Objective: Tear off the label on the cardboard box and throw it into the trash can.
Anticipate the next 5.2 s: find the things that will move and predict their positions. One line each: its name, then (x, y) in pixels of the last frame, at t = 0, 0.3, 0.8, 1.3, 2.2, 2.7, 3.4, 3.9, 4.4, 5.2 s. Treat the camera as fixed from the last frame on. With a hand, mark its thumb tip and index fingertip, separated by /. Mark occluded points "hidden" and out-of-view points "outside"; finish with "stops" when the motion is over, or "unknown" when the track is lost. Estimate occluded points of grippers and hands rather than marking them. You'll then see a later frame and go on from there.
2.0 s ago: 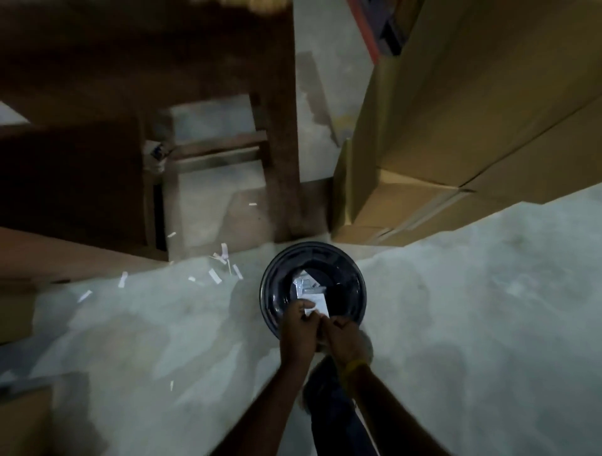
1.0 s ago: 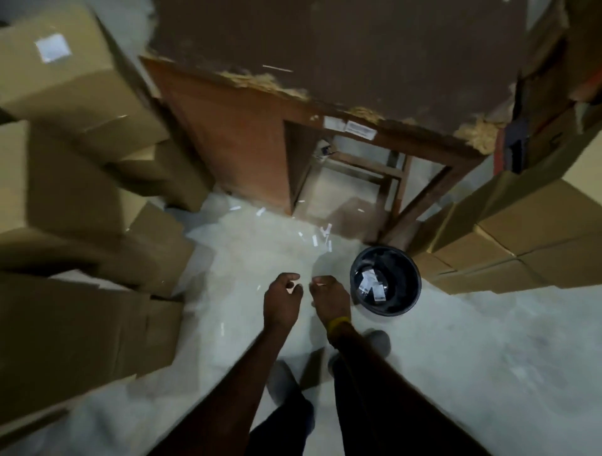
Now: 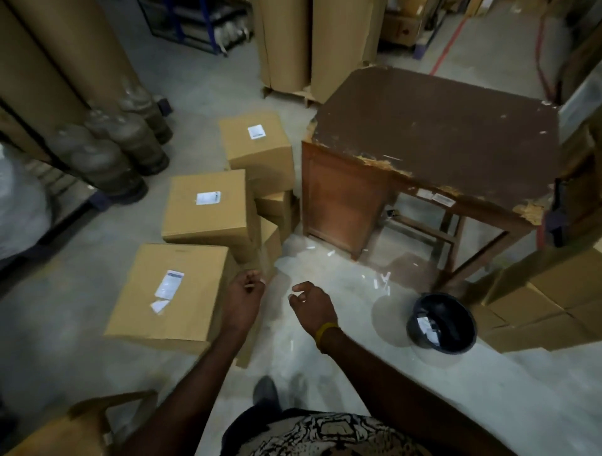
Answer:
brown cardboard box: (174, 296) (188, 300) (202, 309) (285, 283) (439, 149) (450, 147) (449, 148) (458, 163) (461, 171) (463, 173)
barcode label with clear tape: (169, 285) (174, 278) (179, 288) (271, 252) (467, 96) (471, 94) (476, 93) (485, 102) (482, 112) (481, 113)
left hand: (260, 282)/(261, 273) (175, 281)/(167, 269) (153, 284)/(133, 276) (237, 263)/(237, 250) (440, 90)/(442, 82) (455, 80)/(458, 77) (452, 104)/(447, 75) (468, 82)/(465, 73) (470, 79)/(479, 66) (472, 80)/(477, 65)
right hand: (291, 298)/(293, 291) (217, 294)/(231, 283) (191, 295)/(217, 283) (293, 254)/(321, 240) (502, 107)/(528, 100) (468, 105)/(496, 109) (508, 99)/(531, 98) (473, 103)/(486, 118) (495, 85)/(490, 85) (492, 86)/(489, 83)

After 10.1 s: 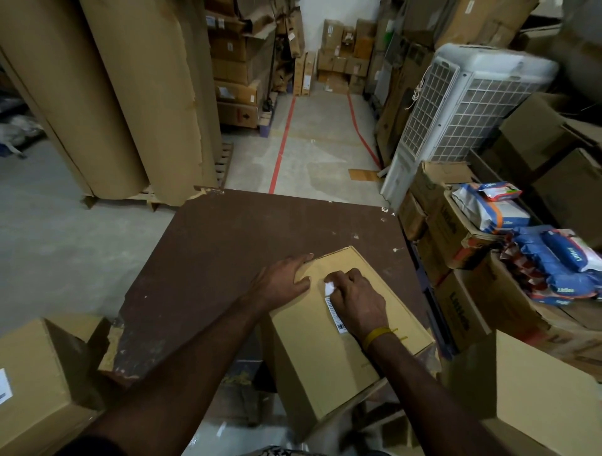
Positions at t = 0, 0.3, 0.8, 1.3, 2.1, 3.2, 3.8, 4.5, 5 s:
barcode label with clear tape: (335, 311) (335, 312) (335, 311) (335, 311) (334, 312) (335, 313) (342, 315) (348, 309) (350, 309)
left hand: (310, 278)/(311, 251) (310, 277)/(310, 251) (309, 278)/(310, 252) (310, 277)/(310, 251) (309, 277)/(309, 251) (310, 280)/(311, 256) (310, 278)/(312, 260) (336, 304)/(330, 300) (339, 305)/(334, 312)
right hand: (337, 286)/(330, 278) (336, 287)/(329, 278) (337, 286)/(330, 277) (337, 286)/(330, 280) (332, 278)/(327, 276) (334, 284)/(331, 284) (336, 293)/(338, 266) (347, 285)/(345, 269) (356, 311)/(360, 276)

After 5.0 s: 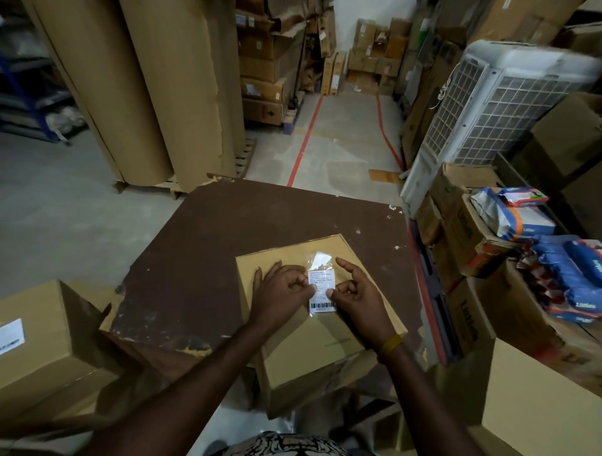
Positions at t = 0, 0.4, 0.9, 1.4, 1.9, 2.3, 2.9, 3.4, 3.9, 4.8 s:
barcode label with clear tape: (322, 290) (321, 285) (279, 256) (281, 258) (280, 250) stops
left hand: (313, 285)/(306, 291) (313, 277)/(306, 287) (269, 257)/(273, 254) (274, 256)/(271, 233) (276, 251)/(279, 243) (276, 252)/(279, 243) (276, 253)/(279, 242) (275, 254)/(279, 245) stops
right hand: (327, 292)/(335, 258) (327, 286)/(336, 257) (312, 324)/(313, 293) (296, 320)/(307, 288) (295, 338)/(305, 298) (297, 325)/(310, 291) (299, 321)/(308, 296) (295, 314)/(305, 281) (298, 308)/(310, 278) (290, 313)/(301, 284)

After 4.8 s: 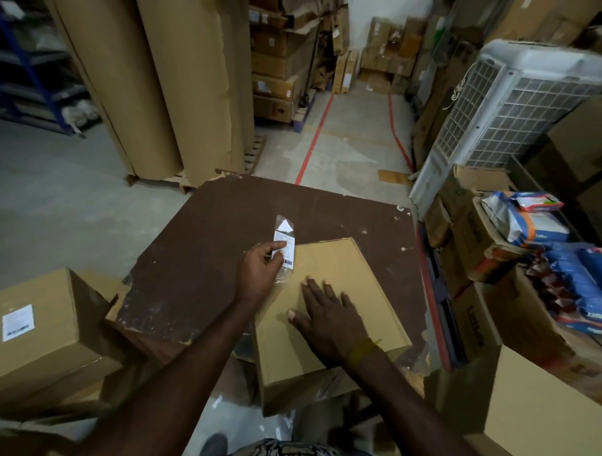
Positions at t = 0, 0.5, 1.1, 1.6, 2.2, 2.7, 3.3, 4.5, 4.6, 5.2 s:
right hand: (291, 310)/(304, 281) (289, 320)/(302, 290) (296, 311)/(305, 284) (295, 304)/(305, 278) (292, 329)/(307, 289) (296, 340)/(312, 298) (304, 327)/(317, 290) (302, 306)/(311, 273) (320, 282)/(333, 258) (301, 346)/(307, 299)

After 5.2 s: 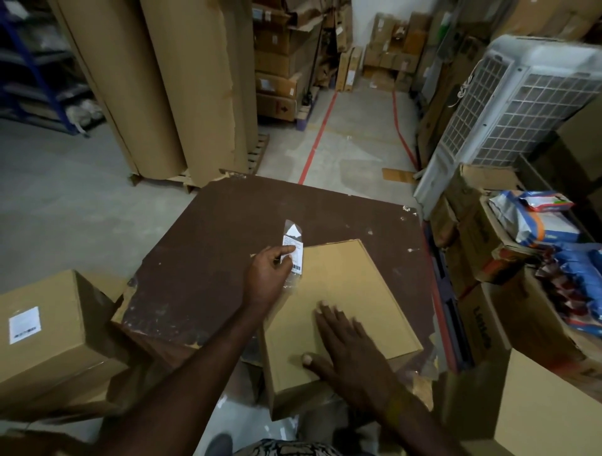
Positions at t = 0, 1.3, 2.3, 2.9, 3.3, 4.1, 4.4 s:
right hand: (310, 354)/(315, 305) (316, 372)/(326, 316) (313, 347)/(323, 301) (304, 310)/(315, 277) (316, 318)/(324, 283) (314, 347)/(316, 301) (305, 347)/(312, 301)

